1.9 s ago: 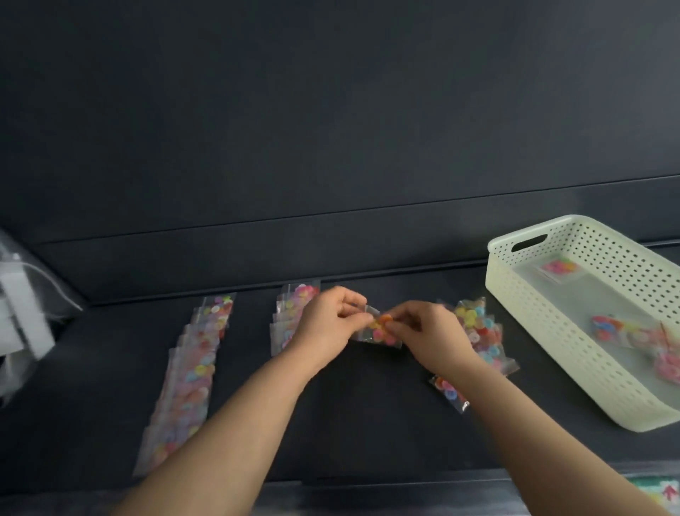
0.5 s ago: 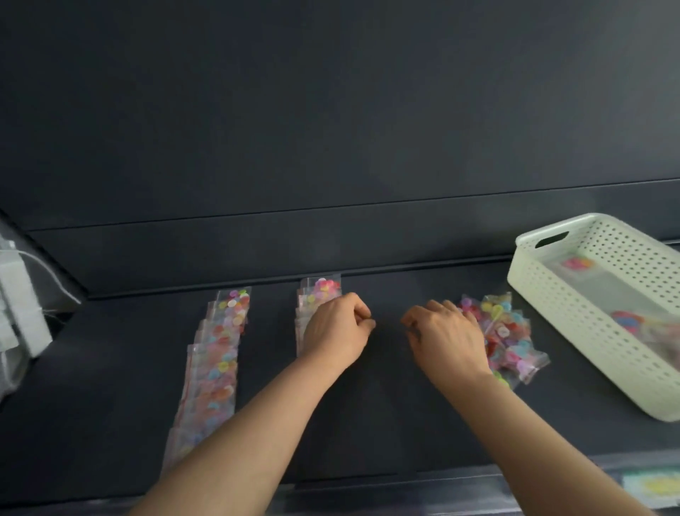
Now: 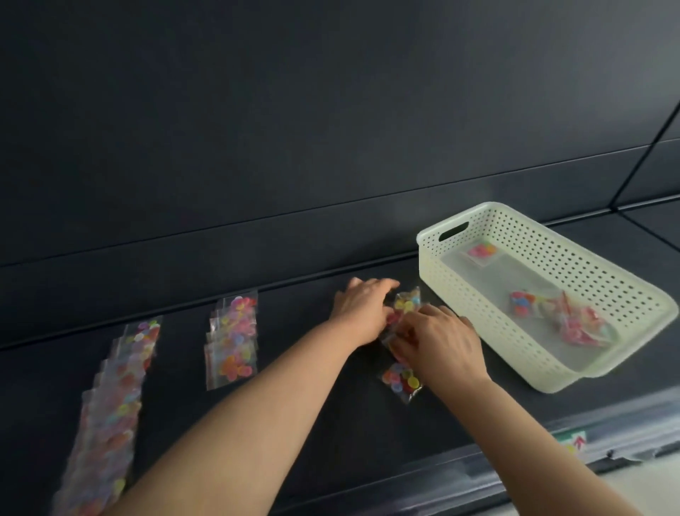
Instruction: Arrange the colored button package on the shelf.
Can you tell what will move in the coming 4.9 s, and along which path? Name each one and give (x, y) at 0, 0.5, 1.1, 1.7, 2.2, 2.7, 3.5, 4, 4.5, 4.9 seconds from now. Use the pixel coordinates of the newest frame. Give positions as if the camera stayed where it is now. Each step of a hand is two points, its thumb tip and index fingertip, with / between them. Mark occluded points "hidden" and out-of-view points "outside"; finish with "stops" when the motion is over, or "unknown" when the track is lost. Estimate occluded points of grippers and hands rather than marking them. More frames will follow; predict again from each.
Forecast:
clear bag of pink and red buttons: (394, 318) (350, 298) (266, 372) (231, 380) (234, 381) (234, 381) (234, 381) hidden hidden hidden
clear bag of colored buttons: hidden hidden (401, 343) (401, 343) (405, 345) (410, 348) (353, 335) (271, 380) (228, 403) (233, 405)
left hand: (391, 303)/(397, 276) (342, 298)/(346, 301) (241, 370)/(245, 375) (220, 375)/(194, 371) (324, 352)/(326, 353) (400, 334)/(393, 332) (333, 313)/(338, 317) (249, 355)/(254, 353) (221, 382)/(199, 370) (228, 365)/(224, 354)
right hand: (390, 329)/(395, 322) (351, 315)/(367, 285) (273, 371)/(282, 345) (246, 366)/(254, 357) (369, 348)/(360, 339) (416, 358)/(434, 325) (351, 359)/(355, 321) (276, 378)/(287, 348) (240, 388)/(262, 343) (273, 371)/(270, 360)

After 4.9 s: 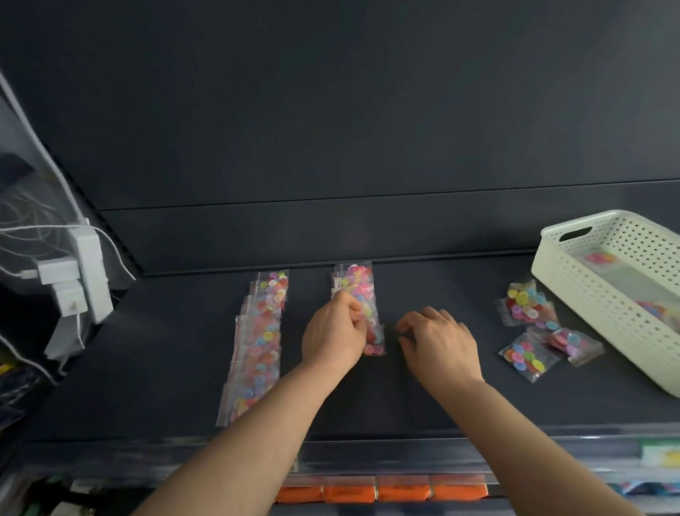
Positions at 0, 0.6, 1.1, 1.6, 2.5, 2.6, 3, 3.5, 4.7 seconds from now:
clear bag of colored buttons: (527, 357) (531, 361) (512, 366) (470, 316) (361, 354) (363, 354) (347, 359) (347, 359) hidden
clear bag of colored buttons: hidden hidden (513, 313) (513, 313) (513, 313) (513, 313) (513, 313) (517, 311) (383, 380)
left hand: (360, 315)/(357, 305) (535, 341)/(516, 328) (511, 338)/(500, 330) (455, 298)/(456, 305) (352, 349)/(324, 331) (352, 341)/(327, 327) (432, 330)/(426, 327) (522, 311)/(489, 288) (369, 363)/(352, 352)
right hand: (403, 326)/(396, 318) (552, 346)/(544, 321) (556, 341)/(541, 330) (476, 336)/(489, 297) (380, 352)/(386, 335) (384, 348)/(385, 337) (478, 339)/(463, 335) (564, 342)/(554, 334) (390, 377)/(396, 352)

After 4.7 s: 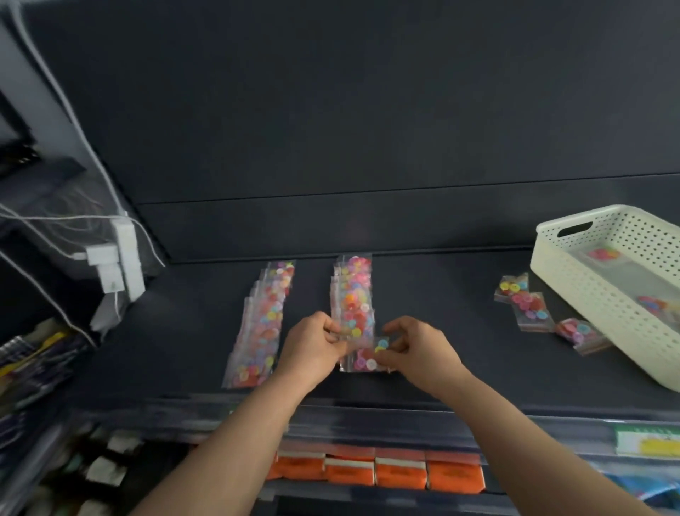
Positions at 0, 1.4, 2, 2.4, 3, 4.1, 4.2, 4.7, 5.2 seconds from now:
clear bag of colored buttons: (367, 356) (349, 342) hidden hidden hidden hidden hidden hidden hidden
clear bag of yellow and mixed buttons: (511, 287) (511, 286) (501, 287) (456, 314) (399, 327) (361, 348) (360, 354) (351, 357) (356, 353)
left hand: (356, 342)/(341, 332) (505, 285)/(488, 275) (495, 283)/(491, 265) (446, 300)/(453, 287) (384, 309)/(393, 302) (349, 335)/(349, 334) (349, 345)/(345, 344) (343, 348)/(322, 331) (350, 350)/(345, 339)
right hand: (371, 354)/(380, 332) (546, 333)/(533, 309) (523, 308)/(540, 271) (473, 311)/(476, 308) (432, 317)/(424, 324) (372, 342)/(377, 338) (368, 347)/(376, 343) (365, 352)/(377, 334) (364, 348)/(363, 338)

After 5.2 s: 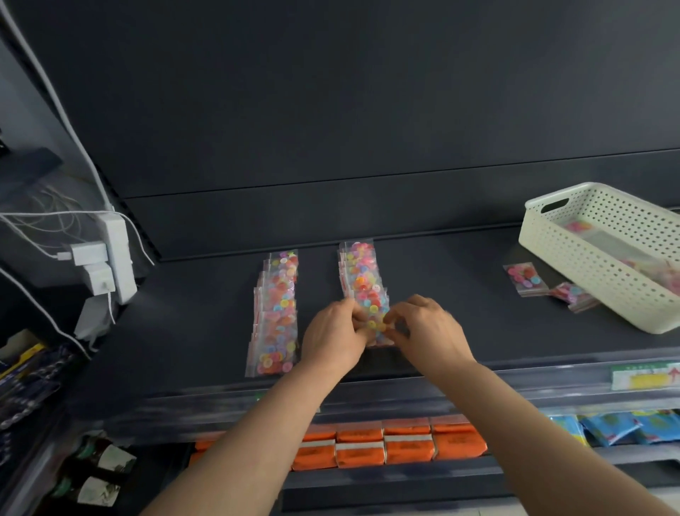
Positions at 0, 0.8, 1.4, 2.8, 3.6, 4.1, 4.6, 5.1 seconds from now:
clear bag of red and blue buttons: (526, 279) (533, 279) (512, 285) (371, 345) (369, 339) stops
clear bag of mostly pink buttons: (575, 297) (575, 297) (575, 297) (575, 297) (575, 297) (543, 297) (525, 305) (460, 299)
left hand: (373, 327)/(367, 316) (534, 281)/(533, 277) (514, 284)/(503, 280) (372, 336)/(356, 321) (400, 313)/(401, 308) (512, 295)/(509, 291) (529, 295)/(519, 291) (465, 285)/(465, 284)
right hand: (388, 323)/(384, 314) (571, 303)/(555, 285) (547, 291)/(540, 274) (381, 335)/(381, 320) (442, 315)/(431, 308) (562, 315)/(548, 282) (560, 298)/(549, 279) (474, 285)/(478, 289)

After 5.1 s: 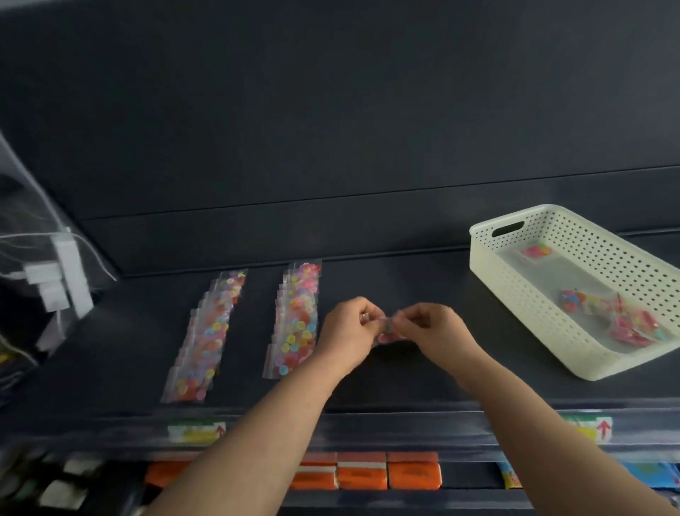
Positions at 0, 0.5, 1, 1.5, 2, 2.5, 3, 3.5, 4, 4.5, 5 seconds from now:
clear bag of mostly pink buttons: (388, 330) (392, 310) (385, 283) (377, 279) (365, 270) stops
white perforated plastic basket: (579, 287) (579, 287) (579, 287) (579, 287) (579, 287) (579, 287) (573, 288) (606, 291) (591, 287) (595, 306) (652, 304)
clear bag of pink, orange and green buttons: (535, 252) (535, 252) (535, 252) (535, 252) (535, 252) (535, 252) (535, 252) (535, 252) (535, 252) (570, 233) (622, 204)
bunch of clear button bags: (616, 315) (616, 315) (616, 315) (616, 315) (616, 315) (616, 315) (641, 318) (531, 233) (448, 306) hidden hidden
left hand: (385, 316)/(385, 316) (390, 302)/(386, 299) (380, 273)/(377, 270) (355, 284)/(369, 277) (401, 254)/(409, 249) (571, 280)/(577, 266) (647, 327)/(620, 310) (535, 252)/(531, 243) (473, 271)/(445, 244) (549, 271)/(554, 265) (594, 207)/(597, 216)
right hand: (389, 318)/(393, 323) (400, 294)/(395, 296) (404, 267)/(397, 270) (386, 286)/(377, 276) (466, 263)/(451, 250) (657, 283)/(612, 261) outside/(651, 248) (595, 254)/(570, 235) (516, 271)/(510, 257) (567, 299)/(565, 295) (618, 281)/(604, 272)

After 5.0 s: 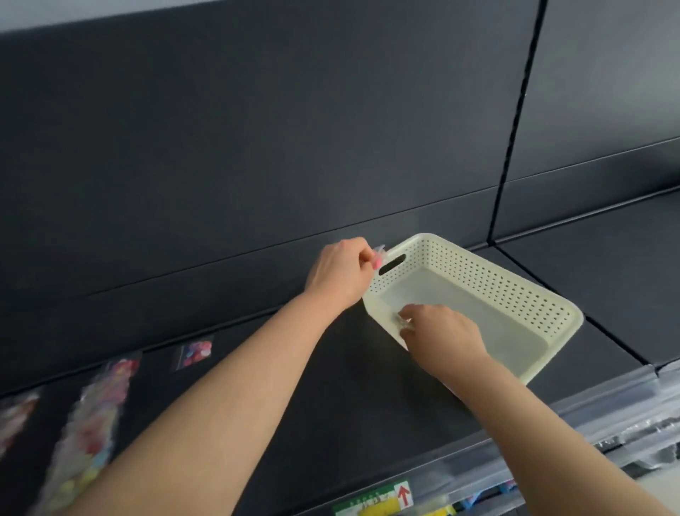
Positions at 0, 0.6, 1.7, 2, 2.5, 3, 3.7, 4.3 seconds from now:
white perforated plastic basket: (473, 317) (459, 292) stops
clear bag of pink and blue buttons: hidden (249, 390) (207, 373) (191, 383) (182, 375) (185, 363) stops
clear bag of pink, orange and green buttons: (377, 257) (267, 355) (267, 355) (267, 355) (267, 355) (267, 355) (287, 348) (272, 342)
left hand: (369, 258)/(374, 266) (236, 395)/(245, 373) (200, 369)/(203, 370) (175, 381)/(181, 382) (168, 375)/(163, 371) (180, 360)/(154, 347) (314, 338)/(299, 340) (295, 327)/(289, 313)
right hand: (405, 325)/(398, 314) (250, 390)/(248, 363) (218, 383)/(214, 385) (201, 382)/(199, 383) (195, 375)/(209, 347) (202, 359)/(205, 347) (317, 360)/(329, 356) (299, 331)/(300, 332)

